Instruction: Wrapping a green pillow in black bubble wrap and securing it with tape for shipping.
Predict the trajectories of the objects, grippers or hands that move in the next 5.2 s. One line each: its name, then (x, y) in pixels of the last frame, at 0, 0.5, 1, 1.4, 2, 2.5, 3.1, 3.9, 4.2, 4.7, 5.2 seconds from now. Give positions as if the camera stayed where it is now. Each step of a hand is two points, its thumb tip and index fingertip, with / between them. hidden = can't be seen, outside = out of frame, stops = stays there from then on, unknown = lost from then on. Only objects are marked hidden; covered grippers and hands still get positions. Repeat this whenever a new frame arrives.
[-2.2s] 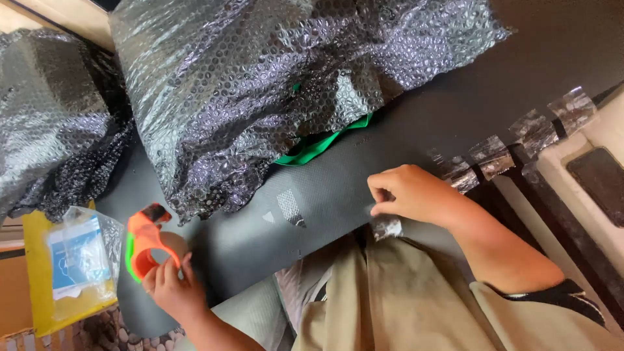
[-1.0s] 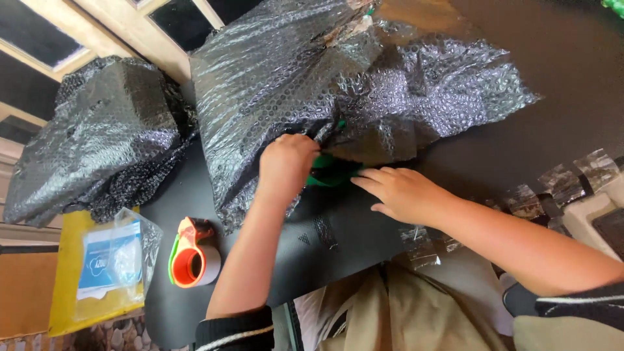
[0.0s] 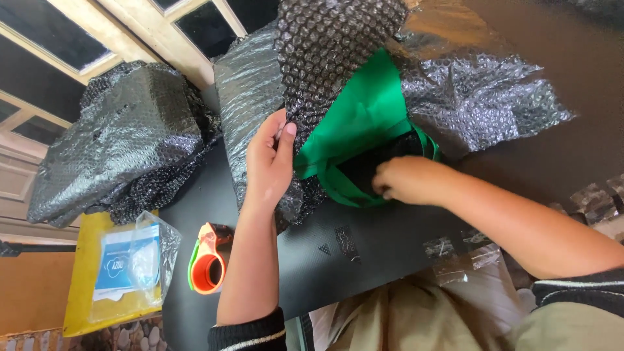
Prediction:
large black bubble wrap package: (341, 83) (353, 87) (350, 97) (352, 98) (348, 99) (349, 101) (347, 106) (342, 105) (335, 110) stops
left hand: (281, 126)/(286, 111) (308, 152)/(317, 137) (359, 169)/(380, 157) (363, 173)/(376, 157) (364, 167)/(371, 155) (374, 163)/(376, 161) (354, 180)/(364, 179) (359, 182)/(367, 182) (360, 170)/(370, 159) (357, 163)/(372, 150) (375, 175)/(379, 164)
right hand: (385, 197)/(384, 196) (329, 73)/(333, 67) (450, 55)/(460, 6) (429, 115)/(429, 106) (398, 141)/(397, 131) (407, 148)/(400, 147) (442, 126)/(440, 117) (428, 56)/(425, 60) (413, 37)/(415, 48) (390, 145)/(387, 146) (395, 170)/(393, 133)

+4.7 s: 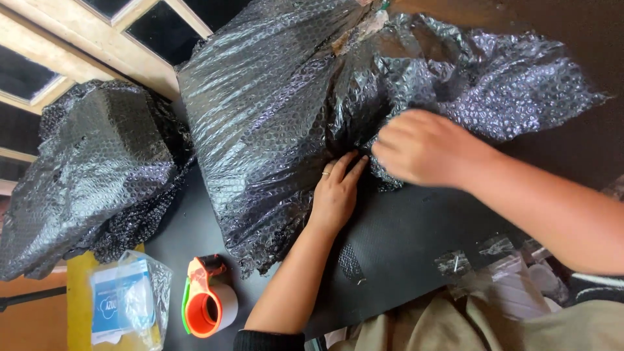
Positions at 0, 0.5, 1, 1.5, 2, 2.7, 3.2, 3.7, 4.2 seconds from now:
large black bubble wrap package: (317, 107) (315, 109) (317, 108) (318, 105) (329, 100) (320, 101) (320, 107) (326, 95) (319, 92)
left hand: (351, 173)/(366, 158) (372, 184)/(375, 172) (387, 192)/(393, 180) (382, 181)/(386, 162) (374, 171)/(378, 153) (360, 162)/(361, 140) (407, 187)/(417, 160) (384, 135)/(385, 126) (372, 120)/(367, 119)
right hand: (386, 153)/(383, 154) (394, 175)/(388, 134) (400, 125)/(418, 138) (401, 142)/(391, 136) (395, 140)/(391, 136) (378, 107)/(388, 117) (344, 105)/(381, 96) (392, 121)/(404, 119) (405, 104)/(412, 103)

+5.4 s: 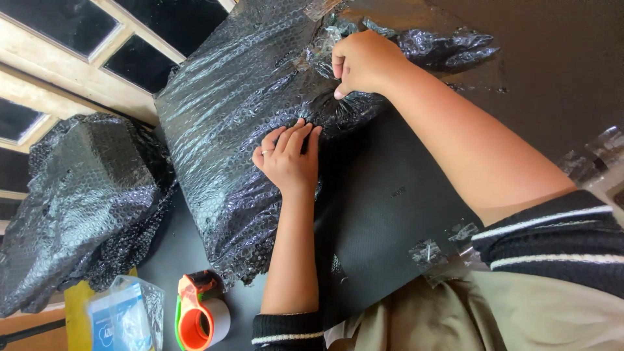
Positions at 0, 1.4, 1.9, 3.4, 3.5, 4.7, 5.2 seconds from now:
large black bubble wrap package: (278, 107) (271, 111) (271, 111) (271, 111) (271, 111) (283, 119) (280, 127)
clear tape strip: hidden (594, 134) (328, 150) (314, 122) (316, 121) hidden hidden
left hand: (316, 124)/(309, 127) (311, 123)/(307, 128) (312, 124)/(305, 127) (301, 129)/(302, 125) (300, 130)/(301, 126) (236, 232)/(198, 226) (253, 281)/(250, 271)
right hand: (337, 97)/(340, 80) (615, 140)/(602, 141) (334, 143)/(335, 135) (318, 110)/(320, 105) (323, 127)/(314, 113) (371, 142)/(362, 134) (334, 259)/(301, 231)

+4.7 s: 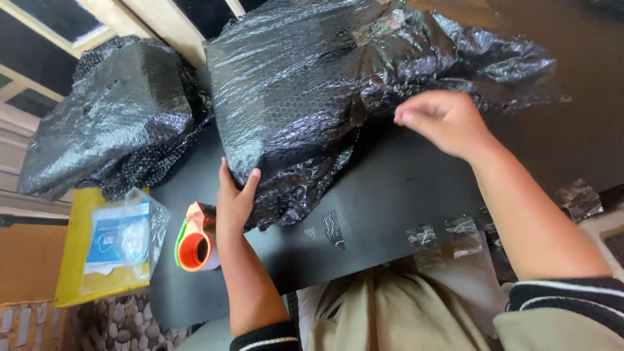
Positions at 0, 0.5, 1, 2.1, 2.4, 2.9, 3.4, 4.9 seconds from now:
left hand: (258, 169)/(223, 157) (256, 223)/(256, 214) (292, 204)/(296, 188) (297, 190)/(294, 182) (301, 196)/(297, 185) (300, 230)/(281, 215) (281, 189)/(276, 182) (268, 178)/(268, 166)
right hand: (404, 117)/(398, 108) (337, 220)/(314, 187) (318, 203)/(320, 179) (303, 162)/(287, 158) (300, 171)/(299, 177) (325, 198)/(337, 206) (277, 159)/(283, 164) outside

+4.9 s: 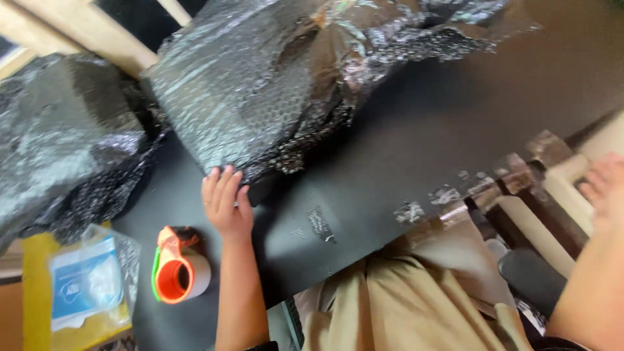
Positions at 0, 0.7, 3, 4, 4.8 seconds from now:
clear tape strip: (548, 149) (548, 149) (483, 150) (251, 157) (249, 156)
right hand: (602, 167)/(603, 157) (290, 145)/(290, 148) (482, 166)/(471, 179) (261, 168)/(244, 148) (256, 163)/(233, 149)

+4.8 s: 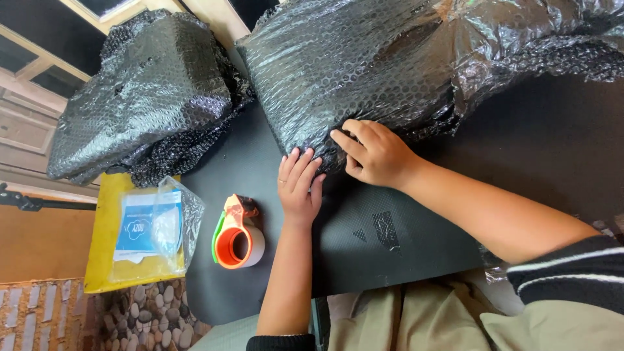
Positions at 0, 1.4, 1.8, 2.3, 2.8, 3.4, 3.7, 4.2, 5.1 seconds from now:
large black bubble wrap package: (375, 59) (375, 59) (401, 66) (417, 73) (422, 68) (416, 68) (419, 69) (420, 67) (422, 78)
left hand: (324, 174)/(319, 158) (261, 172)/(241, 158) (289, 182)/(269, 170) (505, 186)/(525, 189) (517, 209)/(511, 209) (508, 160)/(511, 146) (518, 164)/(534, 136) (521, 186)/(543, 163) (504, 182)/(516, 154)
right hand: (348, 151)/(330, 132) (602, 83)/outside (574, 149)/(585, 140) (614, 216)/(609, 196) (514, 226)/(502, 176) (523, 170)/(543, 152) (544, 149)/(547, 145) (537, 136)/(570, 130) outside

